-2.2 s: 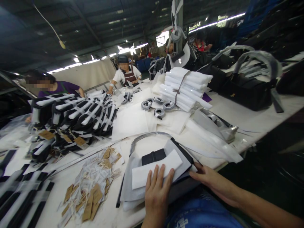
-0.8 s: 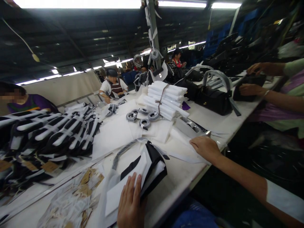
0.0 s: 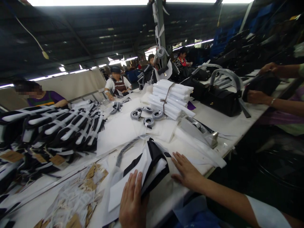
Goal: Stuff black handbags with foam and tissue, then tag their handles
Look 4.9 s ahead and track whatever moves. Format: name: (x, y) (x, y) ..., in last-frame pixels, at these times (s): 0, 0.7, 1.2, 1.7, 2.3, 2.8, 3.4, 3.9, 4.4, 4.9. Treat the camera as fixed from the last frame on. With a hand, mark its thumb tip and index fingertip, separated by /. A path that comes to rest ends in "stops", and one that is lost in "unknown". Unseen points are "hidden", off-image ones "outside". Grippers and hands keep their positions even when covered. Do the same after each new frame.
black handbag bundled with white foam and tissue: (138, 176) (138, 181) (147, 177) (153, 178) (152, 177) (148, 171) (149, 170) (150, 173) (150, 173) (147, 171)
translucent white tissue strip: hidden hidden (165, 137) (150, 147) (145, 143) (156, 156) (166, 158) (172, 169) (171, 171) (169, 160)
left hand: (142, 188)/(139, 175) (144, 190)/(150, 175) (157, 184)/(162, 172) (166, 185)/(168, 174) (166, 185)/(169, 174) (159, 177)/(162, 166) (165, 177)/(167, 165) (165, 177)/(166, 165) (164, 177)/(167, 166) (157, 178)/(165, 163)

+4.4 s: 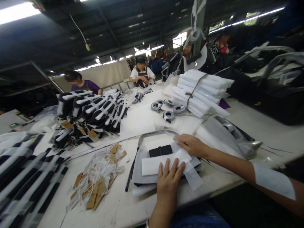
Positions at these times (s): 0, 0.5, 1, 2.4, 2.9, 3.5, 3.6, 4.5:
black handbag bundled with white foam and tissue: (164, 165) (162, 163) (163, 161) (164, 160) (163, 158) stops
translucent white tissue strip: (189, 170) (189, 159) (189, 159) (189, 159) (184, 148) (181, 143) (181, 143) (181, 149)
left hand: (179, 173)/(184, 164) (171, 172)/(182, 160) (170, 172)/(181, 160) (176, 174)/(185, 164) (169, 171)/(181, 158) (167, 167)/(178, 150) (167, 167)/(178, 151) (171, 169)/(183, 158)
right hand: (178, 143)/(173, 143) (202, 172)/(200, 174) (214, 208)/(213, 218) (212, 205)/(199, 185) (205, 195)/(196, 191) (202, 198)/(189, 189) (205, 195)/(190, 186) (209, 199)/(197, 195)

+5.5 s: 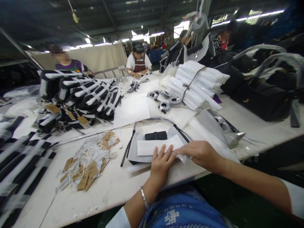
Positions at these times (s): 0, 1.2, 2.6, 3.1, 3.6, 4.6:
translucent white tissue strip: (180, 152) (174, 142) stops
left hand: (173, 159)/(177, 152) (172, 155)/(174, 149) (164, 156)/(174, 148) (164, 156)/(174, 148) (164, 156)/(174, 148) (172, 154)/(174, 149)
right hand: (189, 151)/(176, 153) (169, 139)/(167, 133) (224, 118)/(228, 123) (266, 126)/(255, 134) (249, 148)/(247, 151) (178, 142)/(182, 139)

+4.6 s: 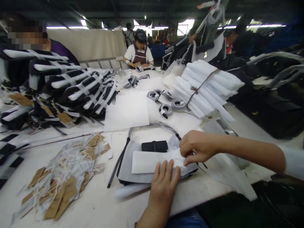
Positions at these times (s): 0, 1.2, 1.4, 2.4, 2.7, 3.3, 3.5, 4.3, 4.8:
right hand: (186, 165)/(191, 159) (171, 155)/(172, 149) (170, 155)/(171, 146) (168, 144)/(168, 142) (168, 145)/(162, 140) (168, 145)/(164, 140) (167, 143)/(163, 138) (171, 155)/(163, 145) (174, 161)/(160, 140)

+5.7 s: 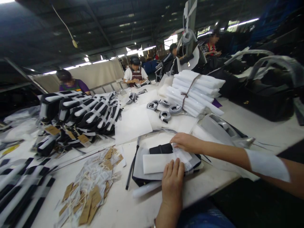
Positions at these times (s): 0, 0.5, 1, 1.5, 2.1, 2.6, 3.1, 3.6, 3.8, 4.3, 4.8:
translucent white tissue strip: (182, 156) (182, 155) (181, 153) hidden hidden (181, 153) (185, 154) (182, 154) (183, 154) stops
translucent white tissue strip: hidden hidden hidden (146, 159) (143, 153) hidden hidden hidden hidden hidden hidden
left hand: (181, 171)/(182, 164) (157, 179)/(165, 166) (162, 182)/(166, 172) (165, 185)/(168, 173) (165, 184)/(167, 172) (160, 192)/(165, 173) (155, 187)/(164, 175) (152, 184)/(163, 172) (154, 186)/(163, 173) (154, 183)/(163, 174) (153, 182)/(162, 175)
right hand: (175, 150)/(170, 147) (188, 171)/(176, 161) (192, 166)/(179, 161) (142, 154)/(145, 155) (140, 152)/(140, 154) (171, 177)/(162, 167) (181, 178)/(170, 171) (173, 176)/(164, 173) (172, 175)/(164, 171) (173, 174)/(168, 169) (222, 147)/(221, 149)

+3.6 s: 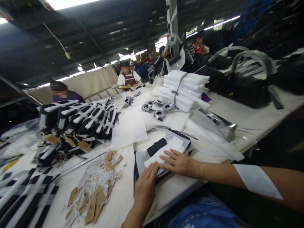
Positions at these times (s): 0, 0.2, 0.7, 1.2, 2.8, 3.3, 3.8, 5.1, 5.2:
black handbag bundled with white foam and tissue: (161, 155) (161, 155) (160, 154) (160, 155) (149, 143) (158, 144) (172, 157) stops
translucent white tissue strip: (175, 145) (175, 145) (176, 141) (177, 143) (153, 131) (166, 130) hidden (181, 144) (181, 144)
translucent white tissue strip: hidden hidden hidden hidden hidden (163, 172) hidden (168, 170) (170, 171)
left hand: (151, 177)/(159, 164) (152, 177)/(159, 164) (152, 175)/(159, 166) (151, 175)/(158, 166) (143, 168)/(135, 157) (152, 166)/(154, 156) (172, 176)/(175, 169) (170, 179)/(169, 171) (170, 180)/(167, 171)
right hand: (169, 167)/(160, 165) (167, 165)/(160, 163) (168, 164)/(163, 161) (211, 136)/(211, 138) (161, 169)/(156, 157) (171, 177)/(163, 176) unknown

